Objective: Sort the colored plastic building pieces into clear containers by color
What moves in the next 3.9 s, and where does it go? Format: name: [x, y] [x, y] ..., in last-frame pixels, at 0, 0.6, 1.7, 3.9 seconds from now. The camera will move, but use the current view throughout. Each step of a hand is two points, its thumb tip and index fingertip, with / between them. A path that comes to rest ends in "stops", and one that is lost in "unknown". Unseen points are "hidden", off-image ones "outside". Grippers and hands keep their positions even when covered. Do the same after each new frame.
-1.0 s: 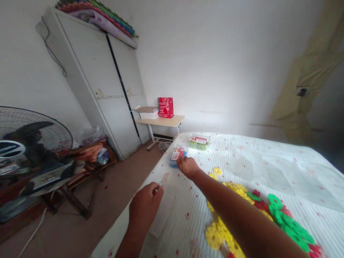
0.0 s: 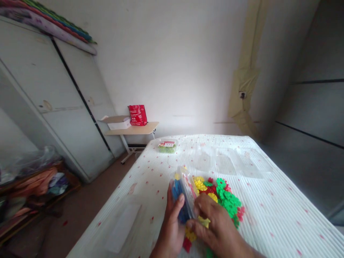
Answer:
clear plastic container: [180, 200] [187, 199] [181, 187] [182, 158]
clear lid with label: [189, 193] [213, 191] [227, 188] hidden
left hand: [181, 194]/[172, 182] [187, 193]/[179, 179] [177, 181]/[171, 169] [176, 157]/[177, 160]
right hand: [192, 222]/[197, 221] [227, 201]/[234, 211] [239, 204]/[241, 208] unknown

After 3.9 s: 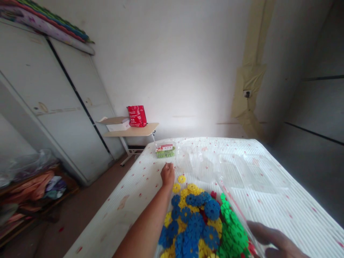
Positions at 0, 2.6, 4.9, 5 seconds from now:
clear plastic container: [166, 151] [166, 151] [154, 155] [151, 156]
clear lid with label: hidden hidden [116, 237] [120, 225]
clear lid with label: [165, 148] [165, 148] [154, 151] [151, 151]
stack of clear lids: hidden hidden [117, 242] [120, 230]
left hand: [174, 165]/[175, 168] [162, 175]/[167, 174] outside/[104, 245] outside/[110, 229]

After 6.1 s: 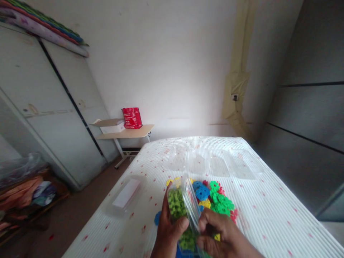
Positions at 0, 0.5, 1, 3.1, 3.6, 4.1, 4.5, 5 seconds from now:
clear plastic container: [179, 213] [186, 202] [184, 190] [152, 162] [155, 161] [166, 159] stops
clear lid with label: [191, 206] [217, 191] [223, 196] hidden hidden [170, 185] [122, 191] [126, 193]
left hand: [185, 218]/[170, 186] [191, 196]/[180, 170] [191, 187]/[179, 163] [148, 155]/[148, 157] [155, 151]/[154, 151] [155, 190]/[159, 180] [106, 191]/[114, 182] [110, 193]/[117, 187]
right hand: [200, 243]/[207, 240] [226, 212]/[233, 214] [235, 218]/[237, 224] unknown

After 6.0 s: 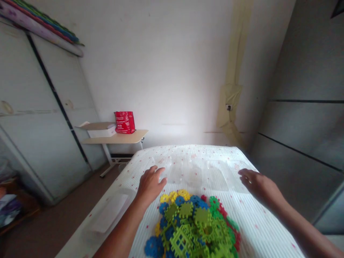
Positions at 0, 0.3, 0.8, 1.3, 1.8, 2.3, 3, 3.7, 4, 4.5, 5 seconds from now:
pile of colored plastic building pieces: [195, 227] [195, 227] [195, 227] [195, 227] [195, 227] [199, 245] [198, 239] [198, 236] [198, 238] [195, 237] [196, 242]
left hand: [164, 179]/[164, 170] [168, 173]/[165, 166] [171, 176]/[169, 166] [178, 176]/[174, 166] [179, 221]/[173, 199] outside/[186, 238] outside/[187, 228] [187, 234]/[174, 207] [189, 227]/[188, 213] [174, 241]/[184, 216] [172, 211]/[168, 197]
right hand: [242, 178]/[238, 176] [231, 176]/[228, 170] [233, 176]/[226, 172] [237, 176]/[231, 168] [247, 227]/[236, 204] outside/[229, 254] outside/[206, 230] [206, 236]/[200, 205] [207, 226]/[201, 205] [208, 249]/[190, 212] [219, 221]/[217, 195]

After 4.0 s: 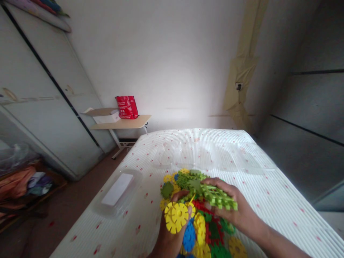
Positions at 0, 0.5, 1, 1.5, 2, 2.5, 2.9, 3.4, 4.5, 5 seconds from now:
pile of colored plastic building pieces: [198, 214] [196, 212] [196, 214] [197, 212] [194, 208] [193, 207] [191, 208] [194, 211] [195, 207] [199, 213]
left hand: [189, 204]/[189, 192] [176, 214]/[185, 194] [174, 189]/[170, 177] [192, 203]/[183, 179] [188, 194]/[185, 176] [175, 186]/[180, 180] [168, 182]/[174, 182] [178, 174]/[178, 170] [189, 184]/[193, 170] [191, 201]/[197, 195]
right hand: [207, 205]/[202, 186] [207, 223]/[190, 192] [219, 199]/[219, 176] [201, 211]/[200, 177] [200, 214]/[196, 175] [200, 217]/[193, 174] [190, 221]/[184, 185] [195, 183]/[198, 169] [204, 199]/[196, 167] outside/[199, 227]

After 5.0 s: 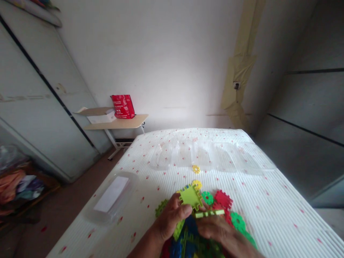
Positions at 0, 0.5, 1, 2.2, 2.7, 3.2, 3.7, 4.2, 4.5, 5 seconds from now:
left hand: [190, 207]/[196, 199] [191, 200]/[195, 223] [170, 178]/[174, 199] outside/[193, 246] [200, 251]/[200, 219] outside/[174, 237] [196, 247]/[184, 206] [176, 234]/[177, 205] [178, 247]/[180, 213] [199, 250]/[195, 214]
right hand: outside/[198, 236] [227, 231]/[218, 227] [198, 181]/[195, 176] [224, 257]/[216, 222] [231, 220]/[228, 192] [223, 222]/[219, 194] [205, 219]/[199, 189] [209, 231]/[202, 192] outside outside/[214, 237]

